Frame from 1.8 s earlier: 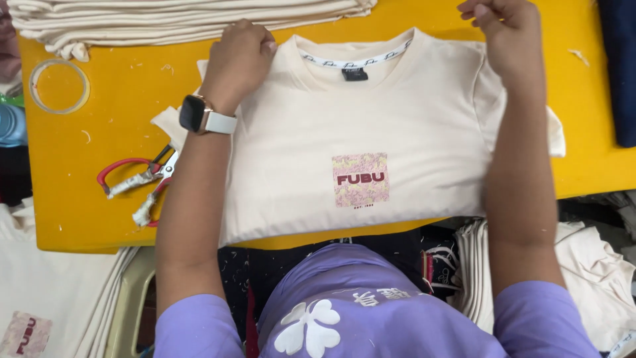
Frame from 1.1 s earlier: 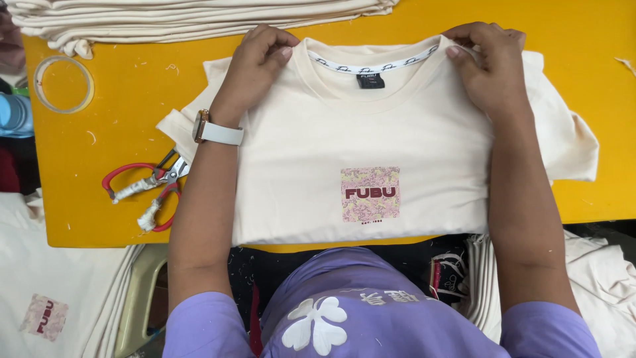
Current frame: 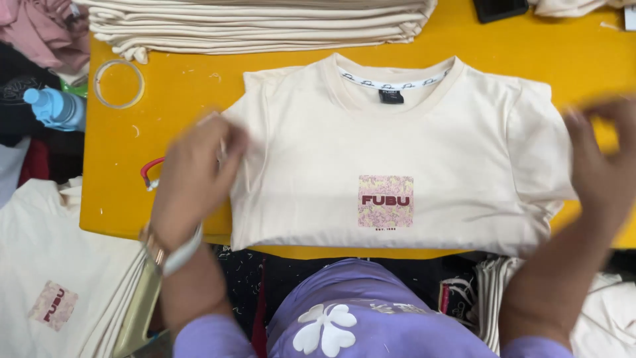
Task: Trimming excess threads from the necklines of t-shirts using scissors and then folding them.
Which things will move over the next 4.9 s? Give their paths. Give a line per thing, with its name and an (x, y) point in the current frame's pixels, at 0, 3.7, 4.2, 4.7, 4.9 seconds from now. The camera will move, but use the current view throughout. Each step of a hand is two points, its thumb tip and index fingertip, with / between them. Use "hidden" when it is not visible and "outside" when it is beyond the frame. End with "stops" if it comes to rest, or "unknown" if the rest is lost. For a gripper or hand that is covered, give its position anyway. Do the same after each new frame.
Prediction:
cream FUBU t-shirt: (388, 159) outside stops
right hand: (563, 111)/(577, 128) outside (464, 91)/(502, 57) (462, 21)/outside (465, 111)/(514, 60)

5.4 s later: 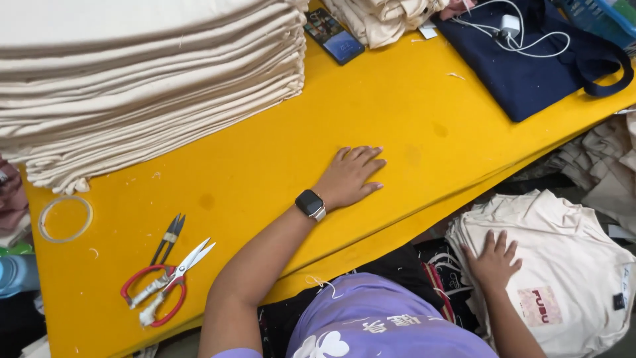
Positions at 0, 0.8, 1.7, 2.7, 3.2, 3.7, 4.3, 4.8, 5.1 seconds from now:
cream FUBU t-shirt: (552, 273) (554, 280) (374, 212) (317, 75) (315, 187) (327, 164) (302, 184) (243, 152) (247, 143)
left hand: (382, 185)/(384, 162) (378, 188)/(382, 167) (149, 169)/(97, 205) (45, 174)/(86, 146) (113, 169)/(104, 176) (190, 318)/(202, 302) (212, 128)/(212, 126) (216, 167)/(214, 153) (206, 170)/(206, 155)
right hand: (462, 241)/(492, 229) (511, 228)/(517, 232) (583, 144)/(583, 125) unknown

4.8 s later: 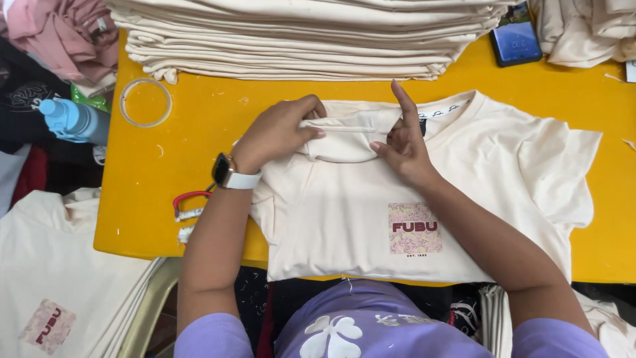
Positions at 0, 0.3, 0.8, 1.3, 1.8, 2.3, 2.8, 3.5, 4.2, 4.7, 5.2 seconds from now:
cream FUBU t-shirt: (412, 197) (412, 193) (410, 191) (410, 192) (407, 190) (413, 190) (413, 190) (418, 191) (417, 192) (423, 190) (423, 192)
left hand: (318, 133)/(322, 116) (304, 130)/(311, 112) (295, 116)/(301, 102) (291, 120)/(293, 109) (299, 118)/(296, 106) (294, 109)/(311, 104) (361, 91)/(368, 77) (383, 85)/(376, 77) (462, 99)/(465, 95) (464, 94)/(472, 82) (479, 119)/(469, 94)
right hand: (375, 145)/(398, 91) (376, 144)/(400, 89) (378, 137)/(399, 87) (470, 329)/(459, 289) (333, 184)/(320, 162) (320, 175)/(319, 146) (471, 98)/(477, 84) (488, 110)/(494, 92) (498, 112)/(504, 104) (523, 102)/(518, 93) (493, 122)/(494, 120)

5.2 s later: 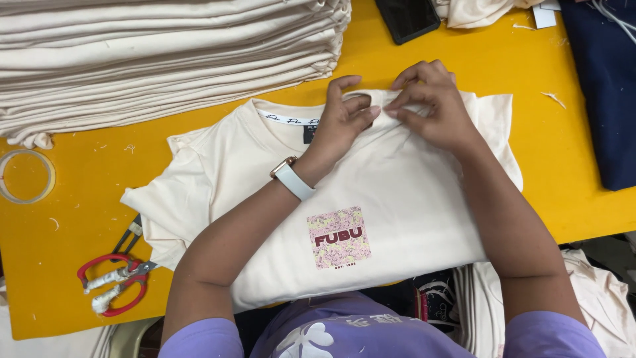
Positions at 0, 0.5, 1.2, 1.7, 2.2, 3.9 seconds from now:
cream FUBU t-shirt: (338, 199) (336, 196) (338, 194) (337, 195) (341, 193) (319, 213)
left hand: (376, 110)/(361, 83) (366, 124)/(359, 66) (363, 106)/(348, 58) (367, 99)/(350, 48) (363, 97)/(346, 43) (191, 130)/(196, 128)
right hand: (390, 110)/(391, 108) (418, 99)/(415, 89) (431, 96)/(437, 90) (447, 111)/(458, 103) (587, 165)/(585, 147) outside

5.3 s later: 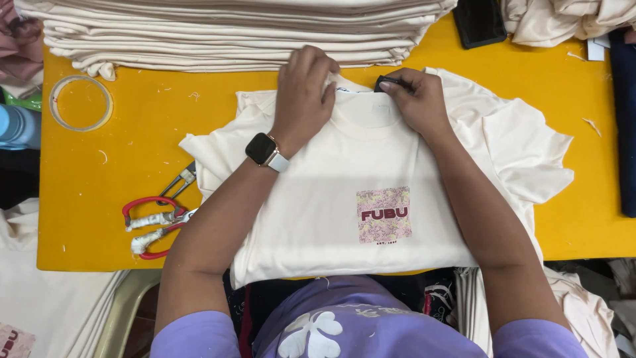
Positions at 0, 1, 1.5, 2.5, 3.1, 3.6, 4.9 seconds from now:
cream FUBU t-shirt: (378, 179) (382, 177) (378, 177) (377, 179) (378, 178) (382, 191) (379, 195)
left hand: (330, 84)/(334, 73) (308, 97)/(309, 70) (301, 107)/(305, 87) (298, 74)/(299, 70) (290, 63)/(297, 69) (442, 132)/(438, 113) (373, 125)/(355, 82)
right hand: (385, 83)/(381, 82) (389, 83)/(394, 83) (393, 83)/(400, 83) (450, 75)/(437, 67) (458, 67)/(457, 64) (452, 135)/(456, 118) (446, 156)/(449, 130)

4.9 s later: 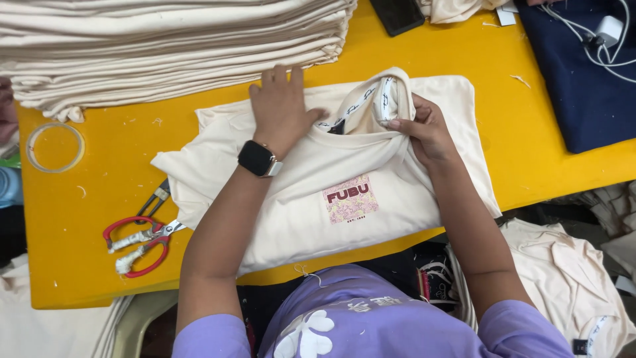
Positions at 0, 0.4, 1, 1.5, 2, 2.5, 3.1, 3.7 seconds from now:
cream FUBU t-shirt: (343, 174) (338, 180) (320, 173) (334, 173) (335, 173) (360, 149) (343, 141) (358, 150)
left hand: (323, 113)/(298, 79) (285, 111)/(284, 106) (228, 110)/(231, 113) (209, 94)/(215, 102) (246, 124)/(234, 103) (256, 63)/(250, 57) (456, 124)/(430, 70) (322, 63)/(349, 86)
right hand: (391, 124)/(389, 102) (308, 126)/(292, 124) (265, 116)/(253, 121) (264, 117)/(259, 126) (350, 104)/(335, 101) (620, 81)/(624, 89) (536, 84)/(540, 85) (482, 127)/(460, 72)

